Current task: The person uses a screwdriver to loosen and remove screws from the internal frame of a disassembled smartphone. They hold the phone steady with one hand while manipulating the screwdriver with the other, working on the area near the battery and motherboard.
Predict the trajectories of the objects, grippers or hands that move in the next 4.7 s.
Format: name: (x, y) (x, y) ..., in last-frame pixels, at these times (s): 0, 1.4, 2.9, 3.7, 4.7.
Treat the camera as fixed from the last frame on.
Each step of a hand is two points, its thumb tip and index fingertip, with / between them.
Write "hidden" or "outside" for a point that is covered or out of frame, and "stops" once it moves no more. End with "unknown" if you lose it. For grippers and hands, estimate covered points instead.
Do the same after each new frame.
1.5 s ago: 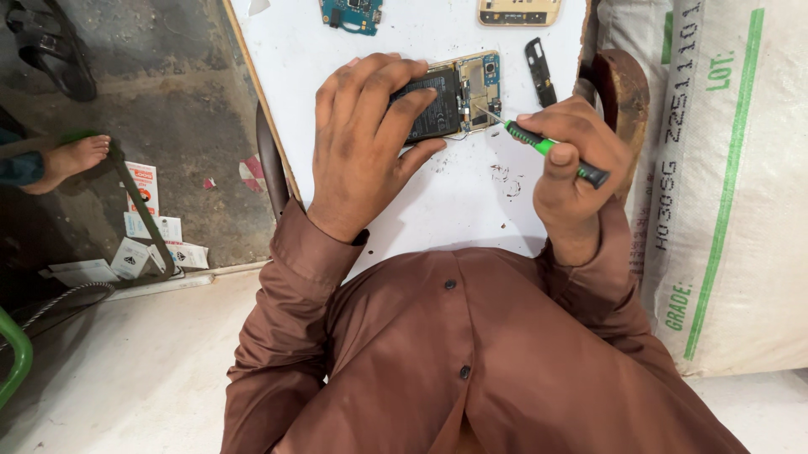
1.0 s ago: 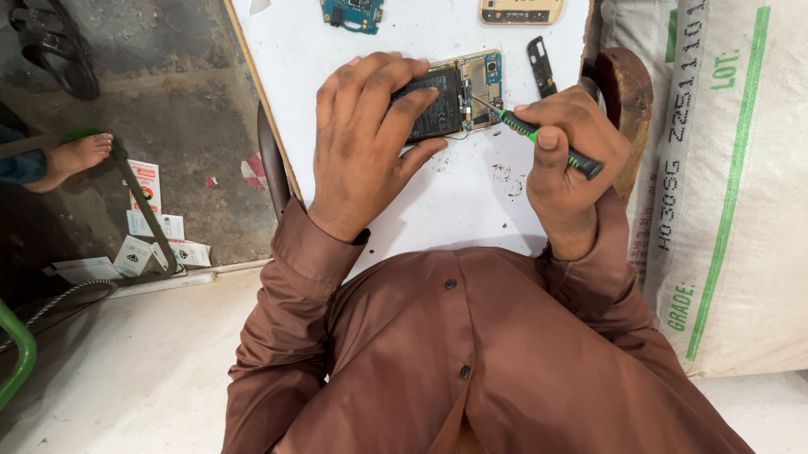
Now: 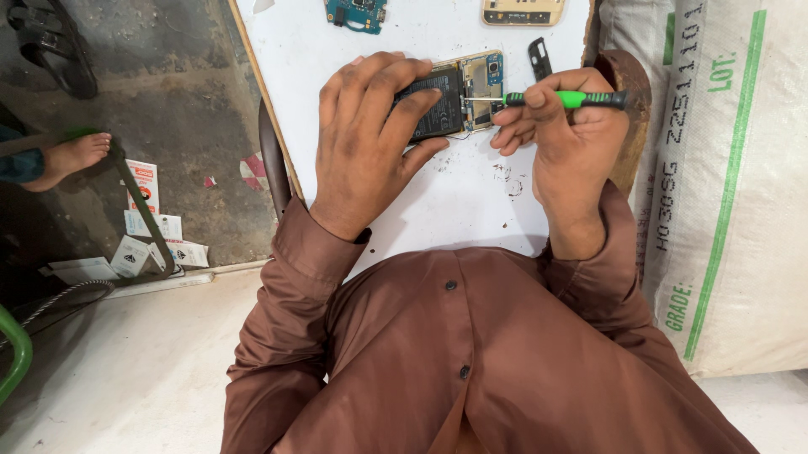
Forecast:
green and black screwdriver: (545, 100) (554, 92) (552, 89) (532, 133) (570, 104)
right hand: (540, 90)/(536, 93) (540, 78)/(543, 85) (538, 69)/(541, 83) (505, 111)/(524, 114) (567, 89)/(561, 96)

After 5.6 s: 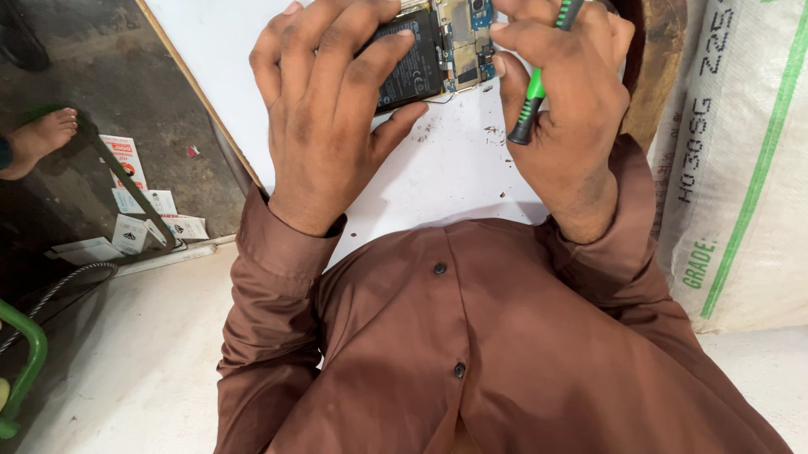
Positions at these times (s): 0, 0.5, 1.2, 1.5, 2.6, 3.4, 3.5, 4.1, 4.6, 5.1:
opened smartphone with exposed battery: (399, 61) (398, 68) (401, 65) (402, 64) (404, 65) (391, 101) (393, 104) (396, 124) (401, 128) (396, 148)
green and black screwdriver: (558, 28) (561, 34) (547, 22) (553, 16) (574, 8) (529, 48) (536, 47) (541, 61) (554, 63) (567, 112)
left hand: (413, 114)/(397, 43) (414, 115)/(406, 52) (416, 116)/(403, 51) (416, 118)/(403, 55) (414, 118)/(404, 51) (408, 150)/(377, 28) (411, 154)/(388, 40) (421, 177)/(402, 76) (427, 179)/(409, 87) (415, 201)/(413, 110)
right hand: (500, 47)/(503, 32) (489, 58)/(506, 36) (459, 67)/(495, 23) (484, 52)/(503, 16) (496, 40)/(536, 20) (459, 141)/(483, 87) (452, 141)/(481, 86) (467, 147)/(497, 97) (474, 160)/(504, 98) (496, 213)/(501, 158)

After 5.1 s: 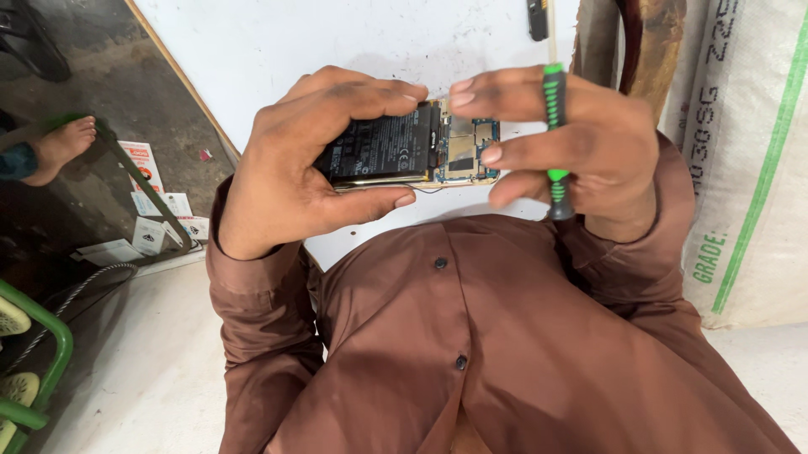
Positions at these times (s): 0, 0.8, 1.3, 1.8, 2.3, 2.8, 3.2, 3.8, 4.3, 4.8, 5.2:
opened smartphone with exposed battery: (389, 146) (411, 80) (366, 15) (370, 15) (369, 31) (355, 46) (356, 45) (359, 44) (364, 55) (362, 69) (354, 71)
green and black screwdriver: (555, 106) (582, 132) (531, 95) (538, 30) (542, 43) (537, 64) (538, 75) (543, 82) (558, 73) (575, 95) (566, 99)
left hand: (410, 197)/(404, 108) (307, 179)/outside (400, 96)/outside (418, 77)/outside (412, 95)/outside (395, 124)/outside (400, 111)/outside (404, 113)/outside (418, 127)/outside (415, 149)/(381, 14) (401, 159)/(379, 4)
right hand: (488, 208)/(492, 153) (476, 139)/(495, 134) (440, 154)/(457, 108) (442, 116)/(472, 44) (451, 130)/(473, 59) (448, 149)/(467, 84) (447, 136)/(470, 90) (452, 138)/(478, 97) (454, 153)/(484, 93) (450, 165)/(493, 114) (472, 193)/(492, 122)

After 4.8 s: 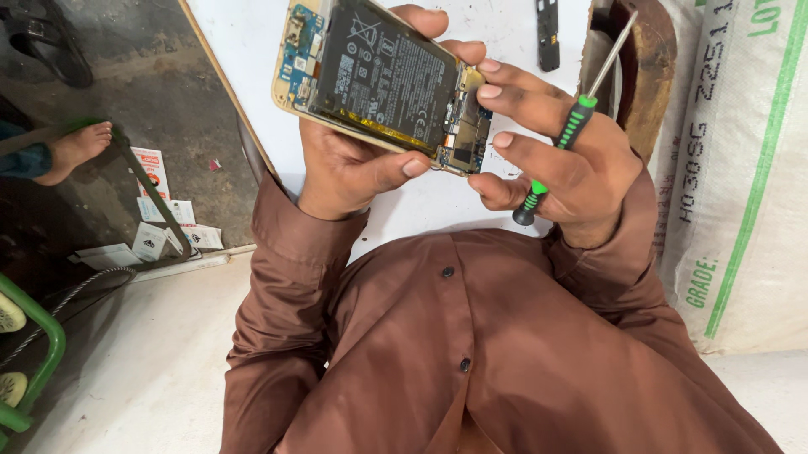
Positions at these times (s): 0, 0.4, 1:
green and black screwdriver: (577, 121) (570, 124) (556, 212)
left hand: (428, 163)/(405, 41) (416, 171)/(404, 33) (403, 186)/(417, 28)
right hand: (459, 181)/(502, 135) (480, 206)/(502, 142) (609, 261)/(529, 185)

